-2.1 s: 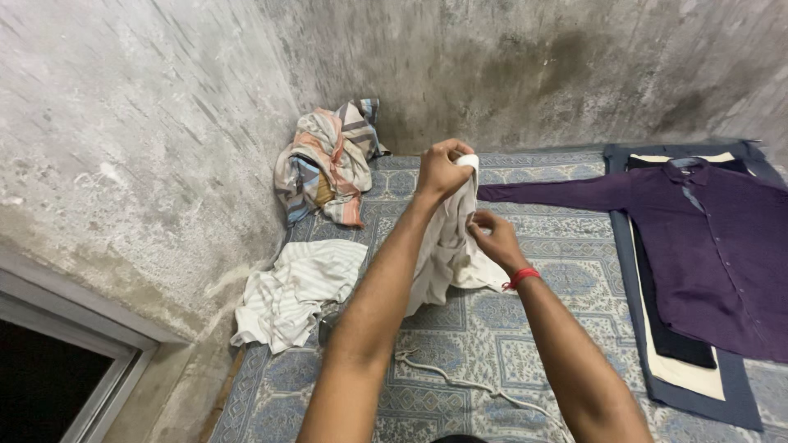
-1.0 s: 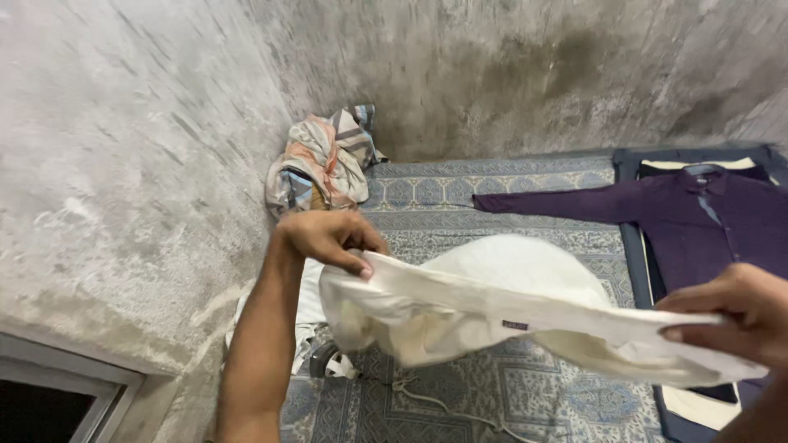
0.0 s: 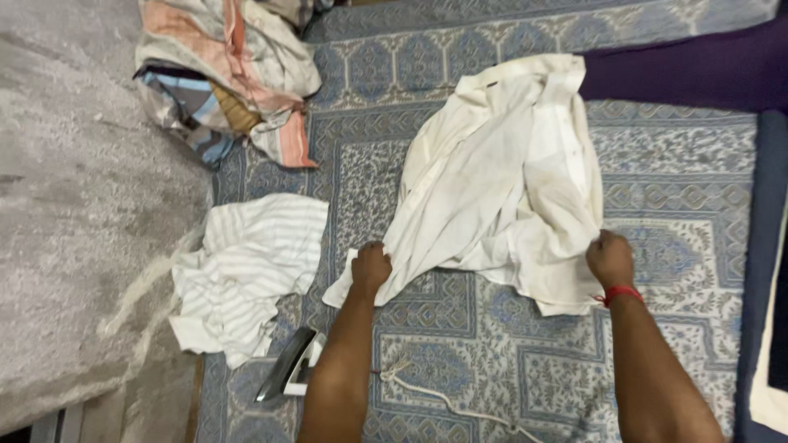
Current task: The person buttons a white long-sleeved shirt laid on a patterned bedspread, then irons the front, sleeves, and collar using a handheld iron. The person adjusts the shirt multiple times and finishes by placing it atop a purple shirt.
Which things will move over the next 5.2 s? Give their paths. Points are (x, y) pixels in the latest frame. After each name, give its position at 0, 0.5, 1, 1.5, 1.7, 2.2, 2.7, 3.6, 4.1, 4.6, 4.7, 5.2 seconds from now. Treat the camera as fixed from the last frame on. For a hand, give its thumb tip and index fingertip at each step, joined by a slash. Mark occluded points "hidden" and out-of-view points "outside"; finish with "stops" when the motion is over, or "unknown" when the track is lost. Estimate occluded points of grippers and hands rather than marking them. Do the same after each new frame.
white long-sleeved shirt: (499, 185) (500, 189) (502, 196) (501, 195) (498, 192) (503, 200) (497, 204) (506, 206) (507, 212) stops
left hand: (388, 255)/(383, 244) (389, 257)/(386, 250) (464, 306)/(456, 286) (482, 302)/(468, 284) (474, 310)/(465, 299) (476, 323)/(481, 316) (498, 295)/(495, 289) (512, 308)/(514, 302) (517, 311)/(517, 306) (508, 303)/(504, 302) (508, 303)/(506, 301) (510, 317)/(507, 304)
right hand: (590, 238)/(596, 231) (595, 263)/(600, 257) (612, 266)/(619, 264) (529, 287)/(550, 271) (545, 290)/(552, 284) (552, 300)/(559, 296) (506, 300)/(514, 292) (525, 314)/(531, 305) (529, 322)/(525, 317) (524, 321)/(526, 321) (525, 322)/(526, 320) (527, 340)/(532, 334)

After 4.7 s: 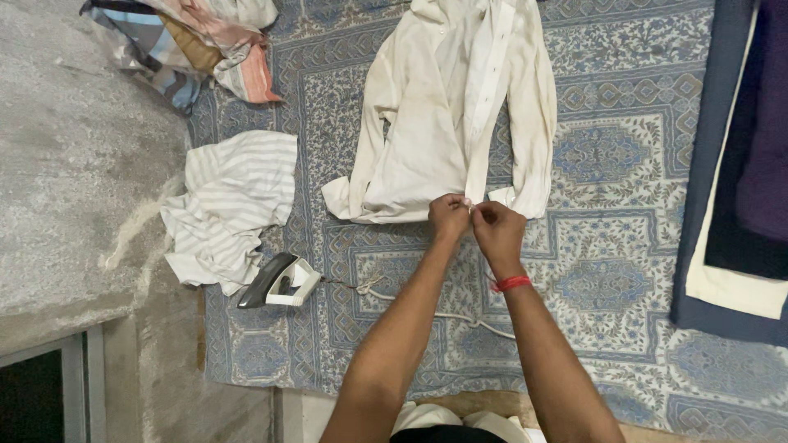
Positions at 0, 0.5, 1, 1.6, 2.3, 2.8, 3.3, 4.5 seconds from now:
white long-sleeved shirt: (456, 108) (460, 114) (460, 118) (465, 120) (462, 126) stops
left hand: (469, 201)/(468, 200) (472, 215)/(468, 203) (478, 223)/(480, 214) (477, 198)/(474, 199) (468, 192)/(470, 193) (469, 194)/(470, 193) (476, 191)/(479, 201) (470, 175)/(471, 175)
right hand: (476, 210)/(478, 209) (481, 227)/(486, 222) (488, 202)/(495, 198) (491, 200)/(495, 199) (480, 195)/(485, 192) (479, 198)/(480, 193) (486, 190)/(483, 192) (483, 169)/(488, 167)

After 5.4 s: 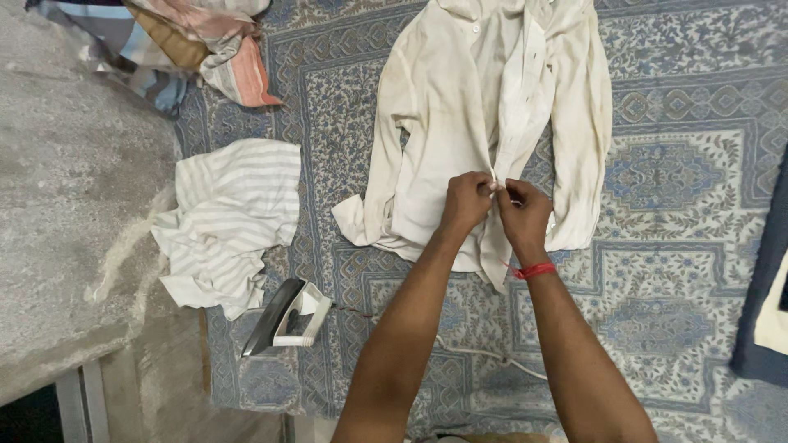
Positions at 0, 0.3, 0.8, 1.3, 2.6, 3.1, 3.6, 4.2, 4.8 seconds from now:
left hand: (494, 184)/(493, 181) (491, 185)/(488, 184) (494, 171)/(495, 181) (490, 185)/(489, 178) (484, 170)/(484, 169) (488, 163)/(487, 172) (494, 164)/(494, 167) stops
right hand: (502, 188)/(506, 182) (499, 186)/(498, 184) (502, 185)/(496, 186) (501, 174)/(509, 176) (497, 175)/(493, 174) (496, 171)/(497, 169) (497, 171)/(499, 166) (496, 171)/(502, 164) (503, 172)/(505, 171)

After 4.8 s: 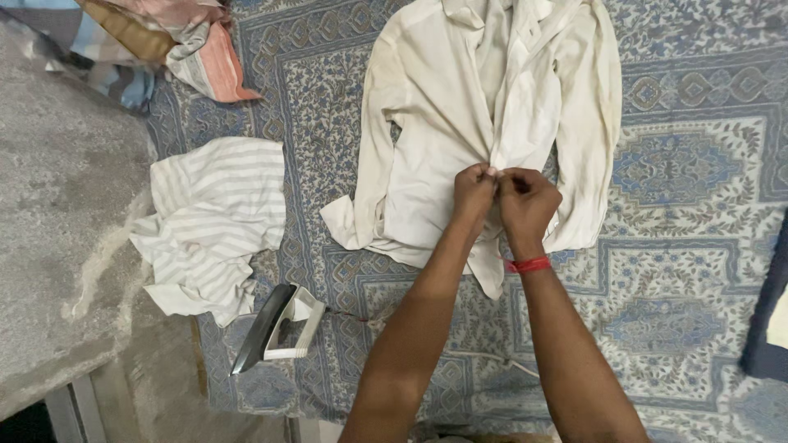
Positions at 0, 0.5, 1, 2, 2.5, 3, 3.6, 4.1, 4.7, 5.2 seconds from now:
left hand: (493, 167)/(502, 170) (480, 183)/(476, 173) (474, 147)/(478, 131) (473, 142)/(475, 131) (480, 136)/(481, 130) (483, 135)/(479, 133) (483, 178)/(482, 172) (485, 145)/(487, 134) (480, 133)/(483, 128) (482, 128)/(484, 125)
right hand: (502, 176)/(504, 174) (482, 157)/(503, 146) (498, 143)/(504, 140) (495, 149)/(501, 144) (487, 142)/(488, 138) (487, 141)/(493, 140) (495, 146)/(505, 144) (499, 140)/(504, 138) (492, 141)/(496, 137) (488, 137)/(490, 139)

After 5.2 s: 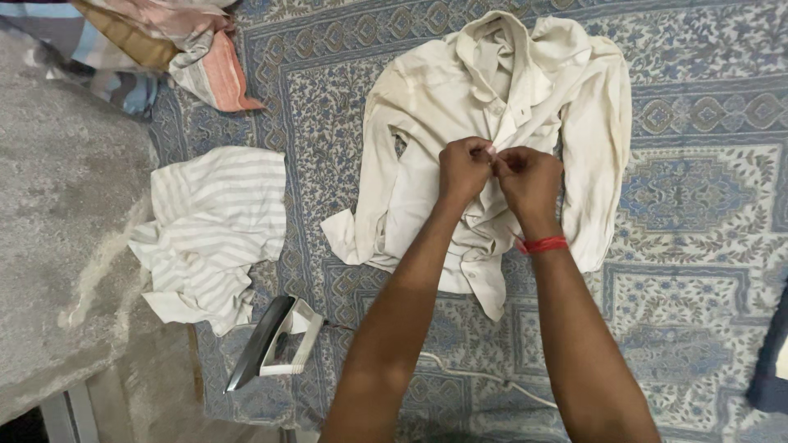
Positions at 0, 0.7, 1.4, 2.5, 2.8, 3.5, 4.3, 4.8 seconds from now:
white long-sleeved shirt: (492, 150) (490, 161) (486, 172) outside outside outside outside outside
left hand: (489, 148)/(492, 145) (490, 160)/(496, 135) (479, 138)/(491, 123) outside outside outside outside outside
right hand: (495, 158)/(498, 160) (511, 147)/(517, 148) (513, 141)/(522, 133) outside outside outside outside outside

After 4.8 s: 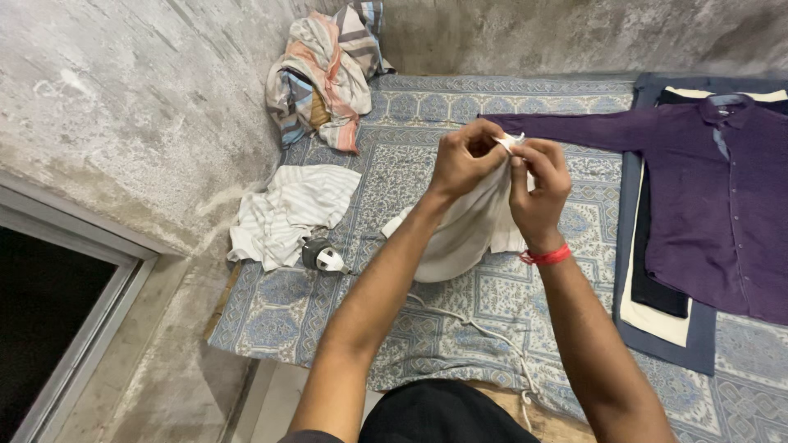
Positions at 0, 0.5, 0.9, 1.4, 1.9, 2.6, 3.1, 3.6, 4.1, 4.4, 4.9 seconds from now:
white long-sleeved shirt: (474, 215) (469, 200) (485, 178) (462, 162) (493, 179) (491, 156) (494, 170) (525, 168) (514, 175) (491, 210) (468, 307)
left hand: (503, 147)/(503, 139) (488, 141)/(507, 129) (471, 156)/(467, 158) (420, 112)/(419, 88) (417, 133)/(418, 108) (399, 74)/(404, 71) (397, 90)/(398, 89) (404, 108)/(409, 96) (406, 84)/(404, 96) (391, 150)/(386, 141) (339, 209)/(344, 209)
right hand: (518, 156)/(514, 151) (501, 137)/(493, 140) (523, 80)/(524, 68) (542, 125)/(543, 121) (572, 112)/(571, 92) (607, 130)/(596, 92) (606, 137)/(591, 128) (661, 82)/(658, 81) (650, 122)/(668, 124) (626, 174)/(633, 189) (636, 252)/(628, 247)

